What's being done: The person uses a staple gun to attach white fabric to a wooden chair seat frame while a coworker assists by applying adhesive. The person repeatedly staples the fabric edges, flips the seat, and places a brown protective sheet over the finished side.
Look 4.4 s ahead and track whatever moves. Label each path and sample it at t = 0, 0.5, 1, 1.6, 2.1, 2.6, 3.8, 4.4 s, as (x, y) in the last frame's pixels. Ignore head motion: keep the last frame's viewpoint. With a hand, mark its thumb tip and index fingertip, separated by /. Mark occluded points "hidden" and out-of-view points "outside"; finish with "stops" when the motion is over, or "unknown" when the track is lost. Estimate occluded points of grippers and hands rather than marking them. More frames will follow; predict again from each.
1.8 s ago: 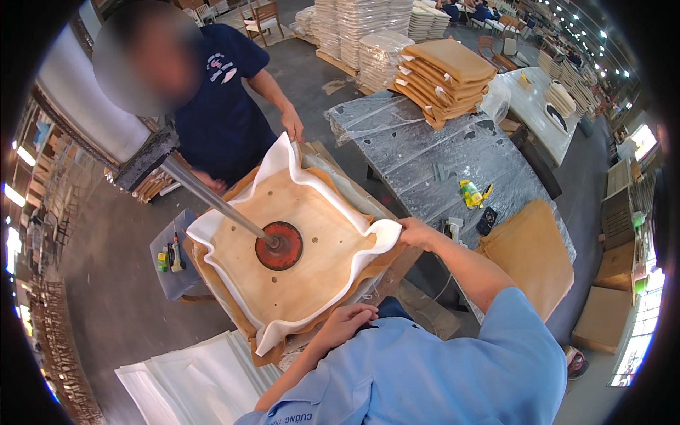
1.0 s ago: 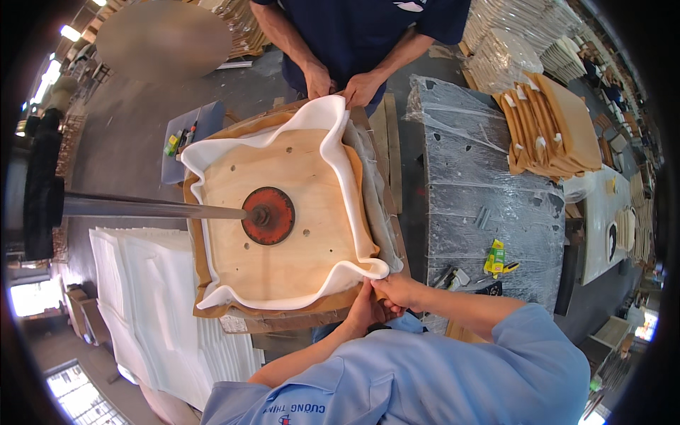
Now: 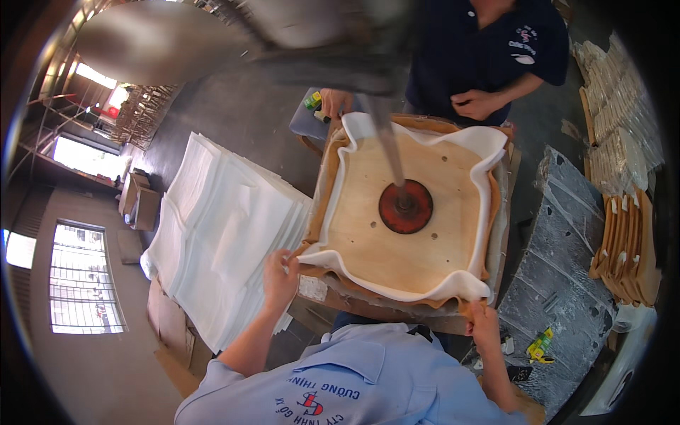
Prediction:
wooden chair seat with white foam and brown cover: (408, 209) (414, 212) (406, 209) (390, 213) (411, 207) (412, 209) (425, 225) (430, 225)
left hand: (295, 259)/(288, 253) (327, 260)/(321, 269) (330, 263)/(317, 276) (310, 277)/(304, 281) (360, 283)/(352, 273) (348, 288)/(353, 278) (384, 296)/(380, 292) (397, 303)/(419, 281)
right hand: (474, 299)/(467, 316) (345, 288)/(336, 297) (341, 262)/(323, 278) (327, 282)/(334, 286) (375, 291)/(376, 288) (372, 297)/(374, 292) (467, 333)/(473, 328) (490, 347)/(493, 350)

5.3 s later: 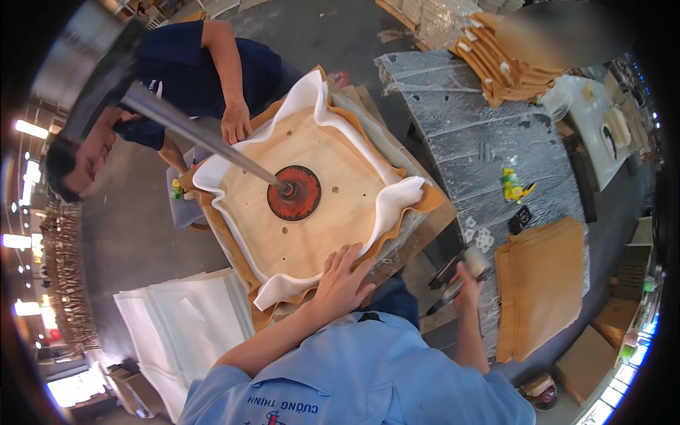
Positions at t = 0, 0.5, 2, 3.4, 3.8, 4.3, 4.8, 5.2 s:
wooden chair seat with white foam and brown cover: (300, 193) (297, 197) (303, 196) (289, 203) (296, 199) (298, 197) stops
gray pneumatic staple gun: (465, 271) (420, 267) (396, 215) (389, 210) (389, 205) (390, 209) (351, 278) (341, 274)
left hand: (371, 287)/(373, 260) (382, 249)/(376, 242) (374, 223)/(368, 223) (334, 296)/(321, 287) (334, 283)/(328, 279) (335, 279)/(330, 278) (329, 272)/(325, 274) (331, 271)/(328, 271)
right hand: (458, 263)/(465, 257) (408, 276)/(411, 264) (386, 227)/(392, 220) (376, 223)/(385, 216) (375, 218)/(388, 211) (377, 220)/(388, 202) (342, 287)/(352, 281) (332, 282)/(343, 282)

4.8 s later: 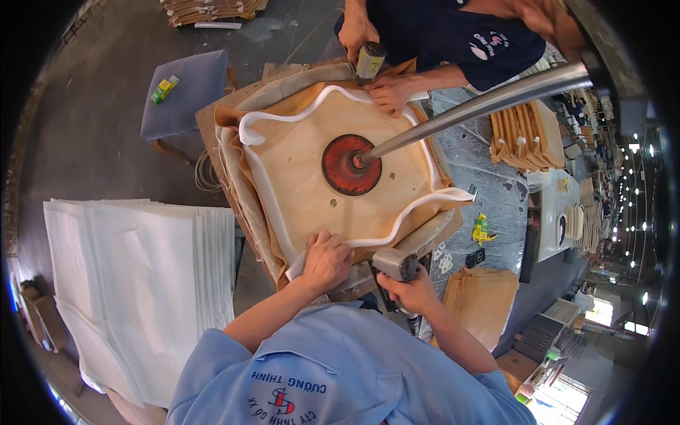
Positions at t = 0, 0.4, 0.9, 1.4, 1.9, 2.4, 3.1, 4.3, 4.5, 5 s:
gray pneumatic staple gun: (394, 270) (384, 264) (384, 264) (434, 254) (435, 236) (432, 220) (434, 218) (425, 231) stops
left hand: (352, 255)/(346, 256) (352, 254)/(348, 253) (355, 259)/(351, 256) (381, 246)/(378, 232) (405, 229)/(392, 219) (405, 220)/(400, 219) (404, 220)/(397, 219) (398, 232)/(391, 232) (399, 231)/(391, 229) (393, 230)/(388, 229)
right hand: (379, 276)/(382, 272) (366, 269)/(372, 270) (364, 270)/(372, 261) (420, 253)/(420, 252) (423, 240)/(423, 238) (420, 228)/(424, 226) (420, 230)/(426, 227) (414, 242)/(419, 240) (409, 234)/(413, 228) (411, 242)/(416, 241)

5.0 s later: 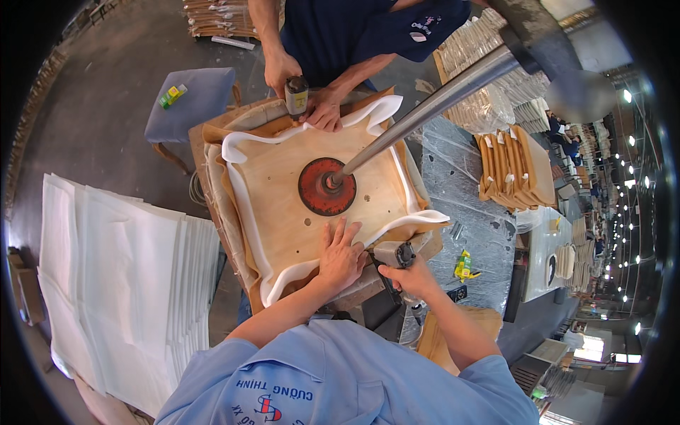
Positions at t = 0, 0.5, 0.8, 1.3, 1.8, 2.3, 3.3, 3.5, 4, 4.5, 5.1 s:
gray pneumatic staple gun: (393, 260) (396, 260) (393, 267) (386, 265) (386, 264) (379, 263) (373, 273) (372, 271) (367, 273) (364, 274) (372, 286)
left hand: (364, 256)/(360, 254) (351, 267)/(346, 258) (359, 266)/(349, 259) (359, 262)/(354, 259) (354, 261)/(349, 257) (351, 268)/(343, 261) (341, 264)/(341, 262) (341, 265)/(342, 260) (338, 263)/(338, 258) (336, 271)/(326, 230) (321, 280)/(320, 256)
right hand: (380, 267)/(386, 268) (380, 267)/(386, 266) (379, 272)/(383, 270) (371, 272)/(381, 275) (371, 272)/(380, 275) (365, 269)/(374, 272) (356, 281)/(365, 282) (355, 277)/(364, 275) (351, 281)/(361, 283) (349, 282)/(356, 284) (354, 288)/(361, 279)

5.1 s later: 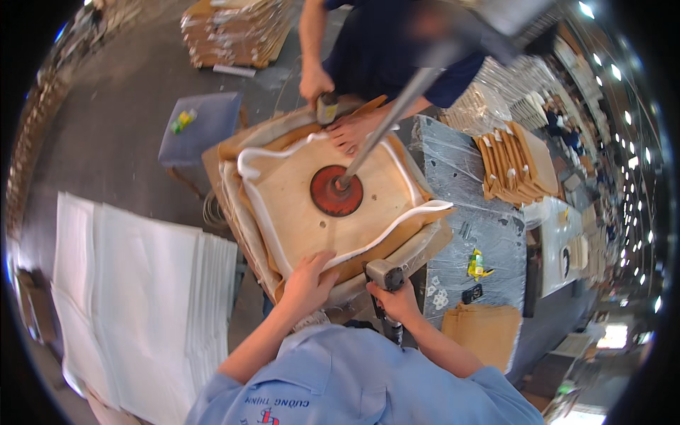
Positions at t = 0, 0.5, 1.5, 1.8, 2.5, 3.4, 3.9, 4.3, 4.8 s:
gray pneumatic staple gun: (385, 282) (371, 268) (383, 267) (384, 267) (414, 283) (386, 301) (384, 302) (398, 288) (398, 271)
left hand: (335, 277)/(331, 255) (301, 314)/(302, 302) (260, 297)/(264, 285) (266, 280)/(272, 265) (289, 319)/(303, 302) (363, 279)/(360, 270) (366, 271)/(361, 267) (372, 265)/(366, 264) (373, 265)/(369, 260)
right hand: (367, 284)/(373, 276) (356, 280)/(368, 258) (364, 274)/(381, 261) (366, 273)/(384, 258) (396, 281)/(411, 271) (371, 300)/(377, 297) (370, 303)/(385, 285) (382, 291)/(385, 288) (379, 271)/(385, 274)

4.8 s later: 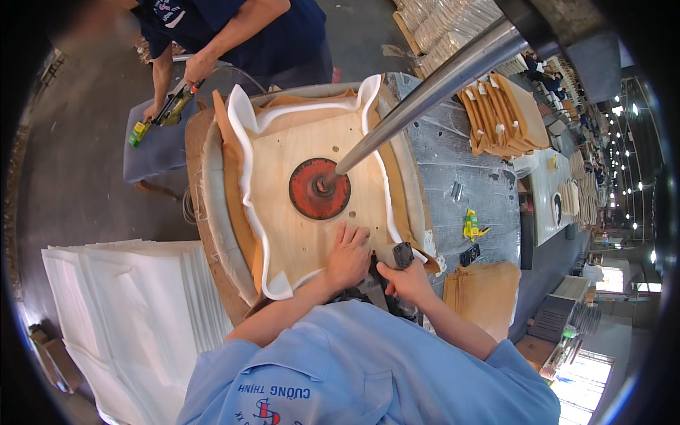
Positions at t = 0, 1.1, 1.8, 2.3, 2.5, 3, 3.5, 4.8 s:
gray pneumatic staple gun: (397, 263) (393, 262) (394, 261) (392, 255) (389, 253) (395, 261) (349, 286) (400, 265)
left hand: (370, 256)/(364, 251) (367, 259)/(364, 257) (369, 254)/(365, 251) (312, 281)/(307, 272) (314, 279)/(311, 270) (316, 275)/(317, 269) (324, 269)/(322, 265) (371, 257)/(363, 251)
right hand: (377, 266)/(384, 266) (377, 267)/(382, 267) (376, 266)/(386, 266) (370, 264)/(379, 259) (371, 260)/(383, 259) (374, 264)/(383, 262) (331, 290)/(336, 289) (385, 268)/(388, 263)

